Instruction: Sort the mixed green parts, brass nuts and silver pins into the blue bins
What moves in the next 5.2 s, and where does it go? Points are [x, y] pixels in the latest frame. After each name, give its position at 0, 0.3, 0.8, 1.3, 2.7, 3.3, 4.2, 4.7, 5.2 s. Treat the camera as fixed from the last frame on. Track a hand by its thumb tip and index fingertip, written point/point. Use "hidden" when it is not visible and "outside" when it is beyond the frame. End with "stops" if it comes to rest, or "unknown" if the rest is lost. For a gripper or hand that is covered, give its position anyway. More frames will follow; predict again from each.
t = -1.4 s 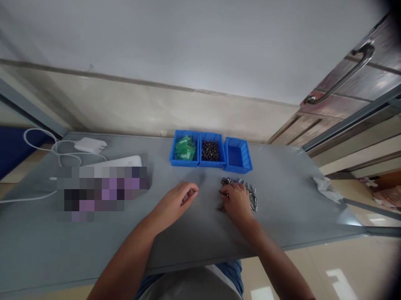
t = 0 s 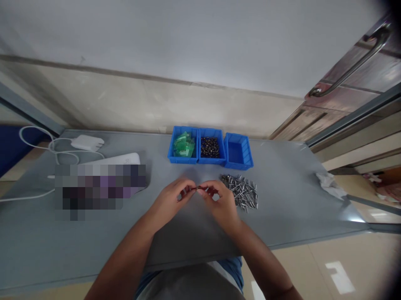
silver pin: hidden hidden hidden hidden [199, 189] [200, 191] [274, 162] hidden hidden

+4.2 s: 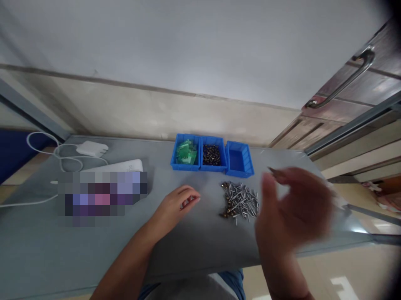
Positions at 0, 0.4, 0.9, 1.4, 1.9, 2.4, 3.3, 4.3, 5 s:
silver pin: hidden hidden [213, 188] [203, 195] [198, 198] [266, 170] hidden hidden hidden
silver pin: hidden hidden hidden hidden hidden hidden [222, 185] [202, 196] [201, 198]
right hand: [262, 187]/[279, 175] [224, 191]/[221, 188] [214, 188]/[210, 184] [204, 196]/[199, 193] [203, 200]/[200, 195] [249, 177]/[252, 168] [226, 188]/[223, 185] [203, 198]/[201, 196] [204, 197]/[200, 197]

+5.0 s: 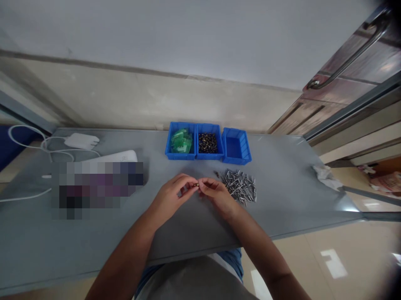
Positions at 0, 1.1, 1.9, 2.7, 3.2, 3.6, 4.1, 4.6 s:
silver pin: hidden hidden hidden hidden [205, 183] [200, 189] [197, 188] [284, 158]

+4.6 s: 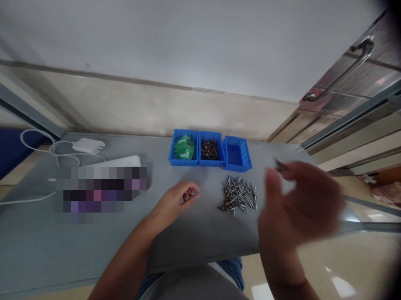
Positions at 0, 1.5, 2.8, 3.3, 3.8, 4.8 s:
silver pin: hidden [203, 192] [201, 194] [198, 193] [257, 159] hidden
right hand: [261, 185]/[287, 164] [205, 192]/[204, 191] [202, 196]/[198, 195] [201, 193]/[197, 192] [255, 170]/[255, 160] [223, 191]/[220, 190]

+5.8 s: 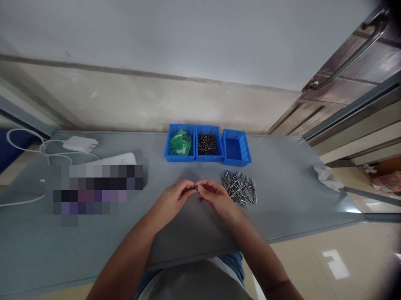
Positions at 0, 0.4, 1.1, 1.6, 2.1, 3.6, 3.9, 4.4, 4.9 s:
silver pin: [196, 187] [197, 189] [197, 187] [203, 190] [227, 147] hidden hidden hidden hidden
silver pin: hidden hidden hidden hidden hidden [219, 183] [198, 188] [199, 188] [195, 189]
right hand: [199, 188]/[196, 186] [201, 190]/[199, 185] [196, 192]/[198, 186] [200, 192]/[199, 188] [235, 165]/[235, 156] [221, 185]/[215, 182] [198, 191]/[197, 184] [199, 192]/[200, 184] [199, 193]/[192, 189]

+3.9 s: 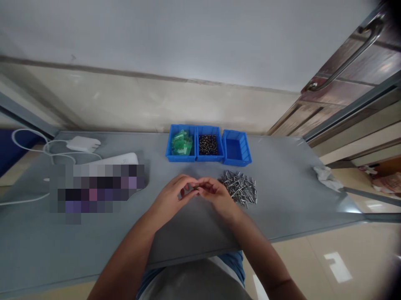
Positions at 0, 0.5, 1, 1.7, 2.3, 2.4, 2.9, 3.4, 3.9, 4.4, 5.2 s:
silver pin: [199, 187] [200, 187] [196, 188] [267, 157] hidden hidden hidden hidden hidden hidden hidden
silver pin: hidden hidden hidden hidden hidden hidden [210, 180] [201, 191] [199, 187] [197, 188] [280, 173]
left hand: [197, 192]/[198, 185] [195, 191]/[197, 190] [193, 192]/[194, 191] [195, 193]/[197, 193] [195, 193]/[198, 193] [195, 193]/[197, 193] [196, 192]/[198, 188] [197, 193]/[199, 193] [194, 192]/[195, 192] [193, 192]/[195, 191] [192, 188]/[196, 189]
right hand: [199, 190]/[198, 183] [200, 191]/[201, 183] [200, 191]/[193, 188] [262, 174]/[274, 155] [220, 185]/[216, 184] [220, 184]/[216, 183] [210, 181]/[207, 180] [197, 191]/[195, 187] [200, 191]/[201, 184] [200, 191]/[198, 187] [270, 185]/[281, 165]

